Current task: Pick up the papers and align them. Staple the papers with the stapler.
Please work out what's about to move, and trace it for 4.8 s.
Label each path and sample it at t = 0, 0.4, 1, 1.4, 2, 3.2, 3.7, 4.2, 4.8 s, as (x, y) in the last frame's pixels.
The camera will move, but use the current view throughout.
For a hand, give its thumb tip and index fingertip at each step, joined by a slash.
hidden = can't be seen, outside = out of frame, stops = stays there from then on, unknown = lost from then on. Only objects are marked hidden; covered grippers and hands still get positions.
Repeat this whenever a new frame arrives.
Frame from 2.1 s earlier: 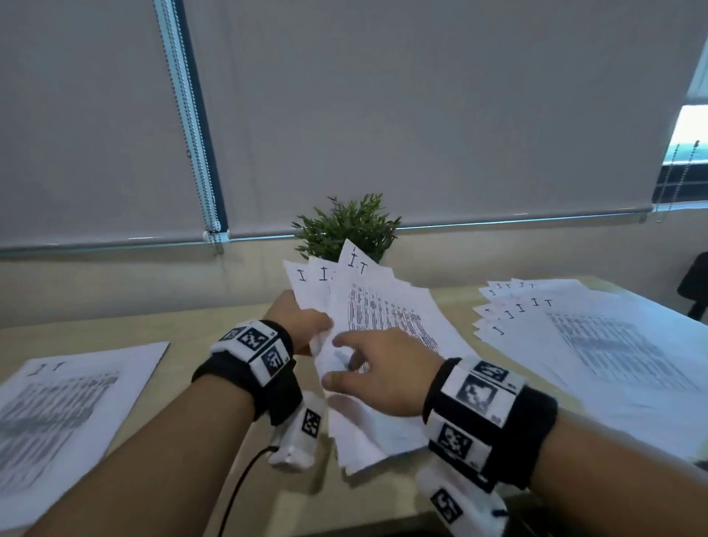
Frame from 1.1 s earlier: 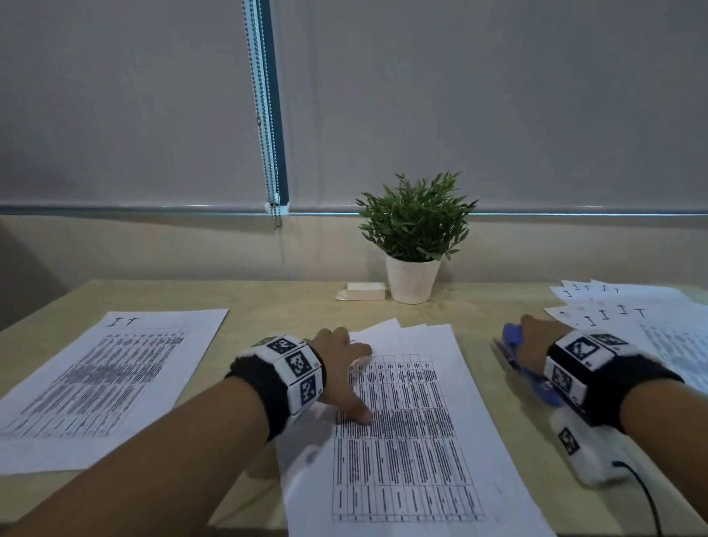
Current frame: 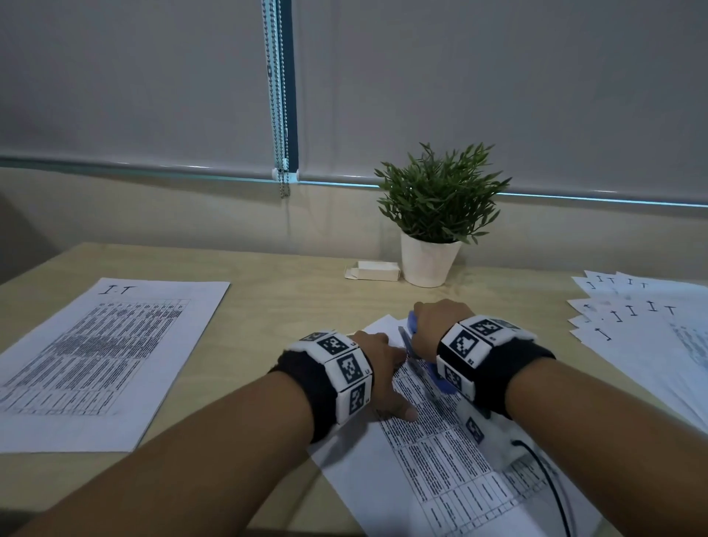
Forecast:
blue stapler: (426, 357) (415, 337) (519, 342) (535, 396) (527, 390) (520, 327) hidden hidden hidden
set of printed sheets marked I.T.: (442, 437) (439, 438) (406, 392) (403, 403) (407, 403) (397, 385) stops
left hand: (416, 419)/(404, 359) (412, 417)/(400, 357) (414, 378)/(388, 313) (497, 451)/(480, 372) (494, 447)/(481, 376) (411, 313)/(419, 308) (326, 298)/(334, 296) unknown
right hand: (416, 332)/(420, 326) (403, 315)/(409, 310) (498, 313)/(502, 319) (514, 362)/(537, 372) (513, 357)/(526, 364) (516, 316)/(507, 294) (457, 317)/(469, 293) unknown

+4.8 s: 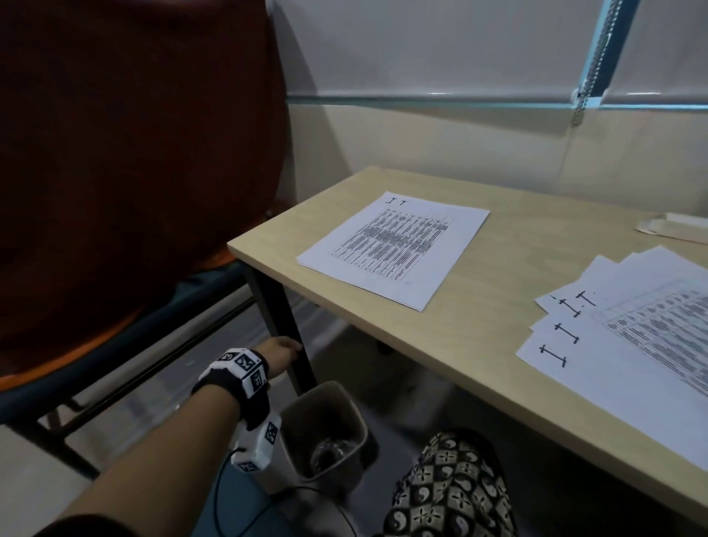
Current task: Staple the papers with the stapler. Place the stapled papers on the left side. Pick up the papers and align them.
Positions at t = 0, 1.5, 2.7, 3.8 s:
set of printed sheets marked I.T.: (653, 349) (695, 352) outside outside

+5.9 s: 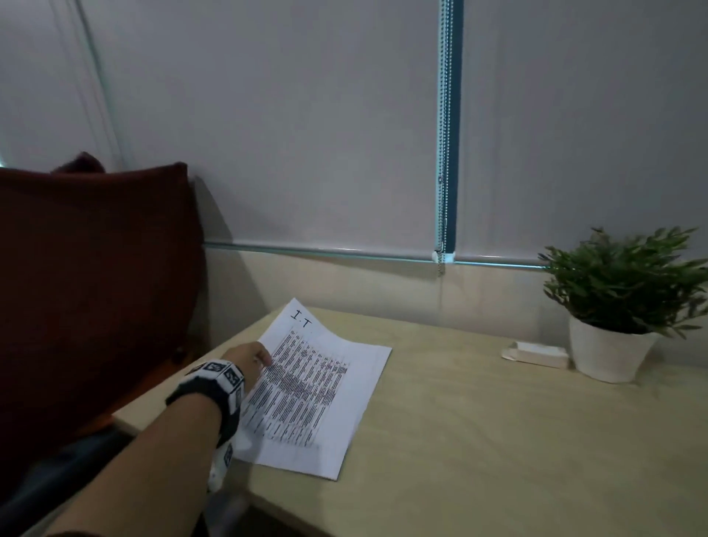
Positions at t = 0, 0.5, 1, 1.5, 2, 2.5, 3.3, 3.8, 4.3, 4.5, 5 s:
blue stapler: hidden outside outside outside outside outside (630, 451) (587, 456) (539, 410) (549, 414) outside
set of printed sheets marked I.T.: outside outside outside outside (704, 484) (592, 518) outside outside outside outside (581, 500)

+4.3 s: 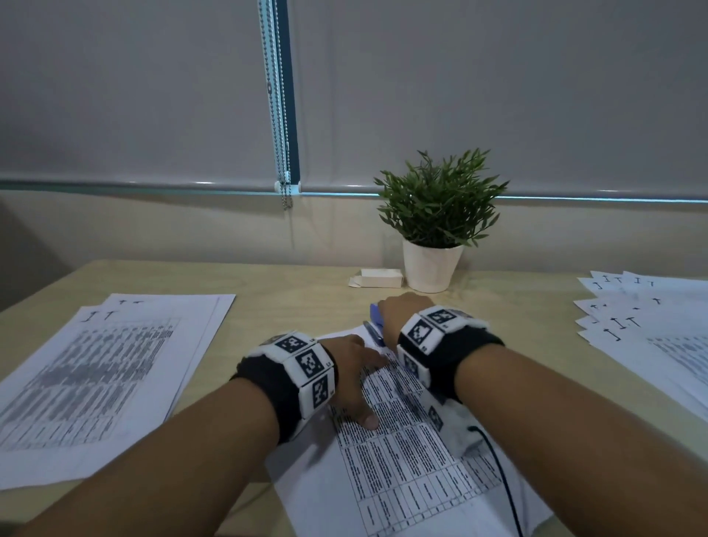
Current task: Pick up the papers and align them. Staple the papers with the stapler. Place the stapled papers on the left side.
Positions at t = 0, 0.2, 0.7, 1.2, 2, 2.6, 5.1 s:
blue stapler: (381, 328) (388, 329) (505, 360) (484, 366) (463, 318) (459, 334) hidden
set of printed sheets marked I.T.: (409, 443) (407, 446) (397, 397) (394, 397) (394, 396) (429, 405) hidden
left hand: (378, 423)/(388, 358) (377, 425)/(383, 355) (409, 401)/(379, 332) (475, 434)/(449, 374) (473, 424)/(433, 351) (428, 350)/(437, 345) unknown
right hand: (387, 322)/(389, 319) (378, 311)/(389, 315) (507, 339)/(518, 348) (488, 341)/(496, 352) (469, 310)/(462, 295) (484, 340)/(450, 296) unknown

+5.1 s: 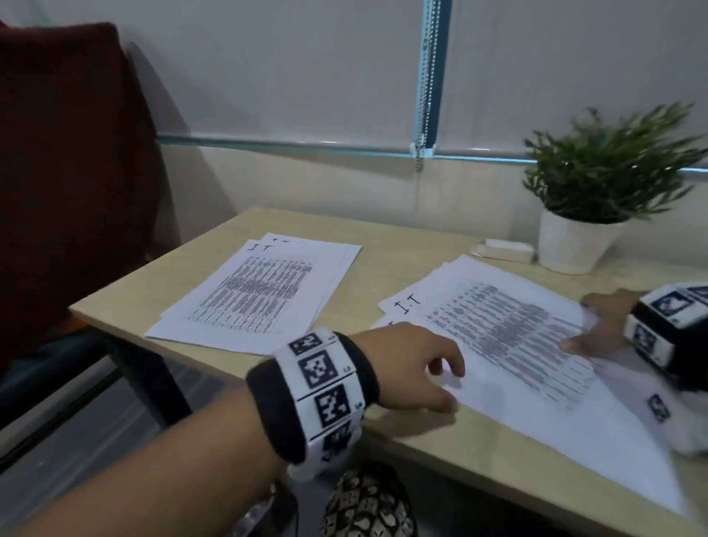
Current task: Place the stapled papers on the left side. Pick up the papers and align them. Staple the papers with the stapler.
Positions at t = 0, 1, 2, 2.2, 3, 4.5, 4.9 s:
set of printed sheets marked I.T.: hidden (568, 120) (598, 203) (606, 201) outside hidden (260, 265)

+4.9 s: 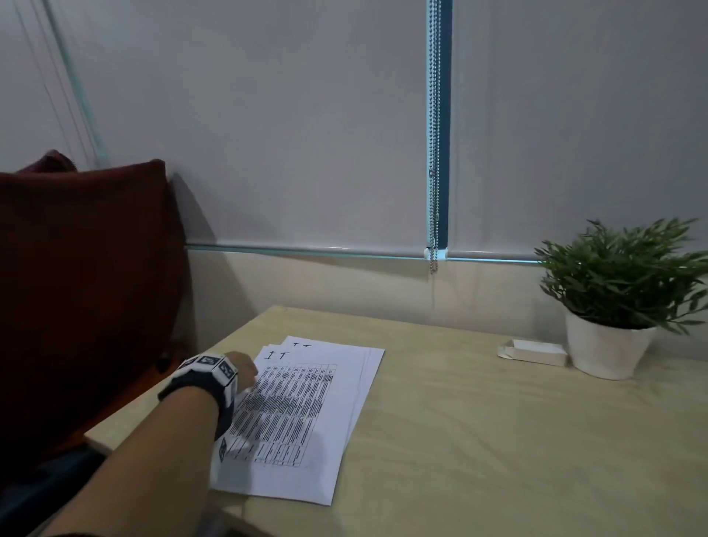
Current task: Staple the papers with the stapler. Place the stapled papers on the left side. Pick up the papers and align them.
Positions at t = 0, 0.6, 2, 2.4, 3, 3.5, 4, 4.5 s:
blue stapler: hidden outside outside outside outside outside outside (643, 481)
set of printed sheets marked I.T.: outside outside outside outside (704, 369) (590, 503) outside outside

